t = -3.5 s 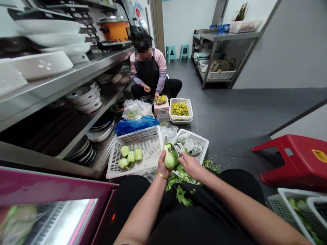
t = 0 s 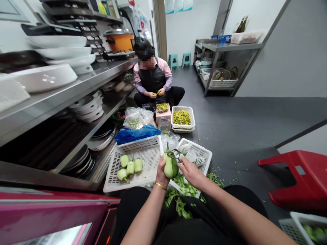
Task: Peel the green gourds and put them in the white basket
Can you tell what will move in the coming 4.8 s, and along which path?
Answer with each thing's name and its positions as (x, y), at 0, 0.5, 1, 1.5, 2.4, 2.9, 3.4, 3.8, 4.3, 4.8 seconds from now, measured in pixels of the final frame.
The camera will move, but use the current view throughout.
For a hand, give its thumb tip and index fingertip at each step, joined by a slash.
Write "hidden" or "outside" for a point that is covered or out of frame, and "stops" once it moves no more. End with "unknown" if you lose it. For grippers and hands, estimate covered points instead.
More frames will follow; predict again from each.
pale green gourd: (170, 165) (165, 159) (167, 160) (166, 160) (171, 165) (171, 167) (167, 162) (171, 166) stops
metal vegetable peeler: (177, 155) (190, 182) (186, 198) (184, 183) (181, 154) (190, 163) (196, 186) (180, 161) (179, 157) (182, 160)
left hand: (166, 160)/(168, 155) (161, 156)/(162, 152) (161, 157)/(163, 152) (162, 155)/(163, 154) (166, 159)/(169, 154) (165, 162)/(171, 154) (162, 157)/(170, 155) (167, 161)/(171, 155) (166, 160)/(171, 157) (166, 158)/(169, 153)
right hand: (178, 160)/(179, 164) (189, 188)/(192, 194) (190, 197)/(193, 204) (184, 188)/(185, 192) (184, 162)/(186, 167) (191, 172)/(194, 179) (197, 192)/(200, 199) (183, 170)/(184, 176) (182, 162)/(183, 167) (185, 168)/(186, 173)

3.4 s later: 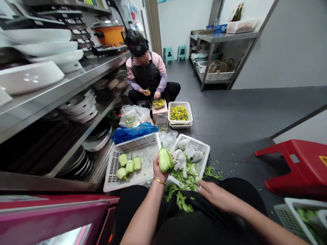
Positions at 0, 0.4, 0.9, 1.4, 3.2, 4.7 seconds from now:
metal vegetable peeler: (195, 182) (177, 158) (176, 154) (180, 157) (179, 171) (180, 175)
left hand: (160, 156)/(168, 152) (164, 159)/(169, 153) (164, 158)/(169, 154) (164, 156)/(166, 150) (159, 154)/(161, 154) (161, 162)/(164, 148)
right hand: (195, 188)/(198, 195) (181, 167)/(182, 173) (179, 159)/(181, 165) (183, 165)/(184, 170) (182, 179)/(182, 177) (184, 183)/(187, 189)

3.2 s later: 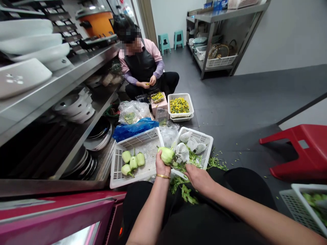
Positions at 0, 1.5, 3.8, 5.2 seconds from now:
pale green gourd: (167, 155) (166, 161) (140, 149) (140, 149)
metal vegetable peeler: (181, 165) (183, 170) (209, 130) (214, 132)
left hand: (160, 150)/(162, 149) (162, 158)/(165, 143) unknown
right hand: (185, 173)/(185, 171) (188, 178)/(191, 184) (207, 131)/(205, 134) (213, 132)/(209, 137)

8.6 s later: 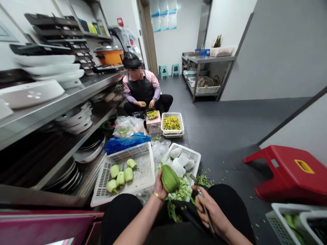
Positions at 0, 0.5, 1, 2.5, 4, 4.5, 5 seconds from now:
green gourd: (170, 178) (170, 170) (163, 168) (162, 169) (159, 168) (160, 169) (164, 173)
metal vegetable peeler: (198, 189) (175, 160) (173, 171) (182, 189) (185, 202) (165, 170) (171, 162)
left hand: (163, 169)/(170, 170) (163, 161)/(171, 163) (156, 158)/(163, 158) (154, 160)/(162, 160) (151, 160)/(156, 160) (153, 160)/(156, 161) (157, 164)/(164, 166)
right hand: (193, 196)/(189, 191) (178, 168)/(176, 162) (177, 186)/(174, 176) (187, 195)/(181, 192) (187, 204)/(181, 195) (172, 183)/(169, 174) (176, 170)/(172, 164)

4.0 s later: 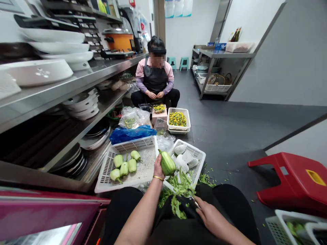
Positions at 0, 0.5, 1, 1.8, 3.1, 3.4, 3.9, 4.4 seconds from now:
green gourd: (168, 163) (169, 164) (172, 169) (168, 164) (167, 163) (168, 165) (166, 161) (164, 161)
metal vegetable peeler: (193, 199) (175, 166) (182, 159) (184, 183) (175, 152) (174, 155) (184, 176) (185, 194)
left hand: (160, 155)/(164, 154) (162, 155)/(164, 156) (166, 159)/(173, 161) (161, 154)/(166, 156) (159, 155)/(167, 156) (161, 156)/(168, 157) (159, 154)/(163, 154) (156, 154)/(161, 154)
right hand: (196, 203)/(189, 192) (182, 180)/(178, 170) (187, 167)/(182, 161) (189, 191)/(183, 180) (180, 162)/(176, 154) (178, 159)/(174, 155) (189, 190)/(183, 181) (189, 200)/(183, 191)

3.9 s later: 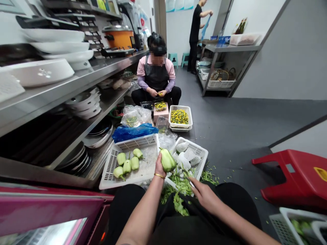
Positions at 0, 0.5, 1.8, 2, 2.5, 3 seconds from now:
metal vegetable peeler: (185, 174) (187, 192) (190, 188) (177, 156) (181, 155) (189, 186)
right hand: (191, 189)/(185, 179) (191, 198)/(185, 189) (193, 195)/(187, 187) (182, 166)/(178, 157) (186, 164)/(182, 157) (193, 194)/(186, 185)

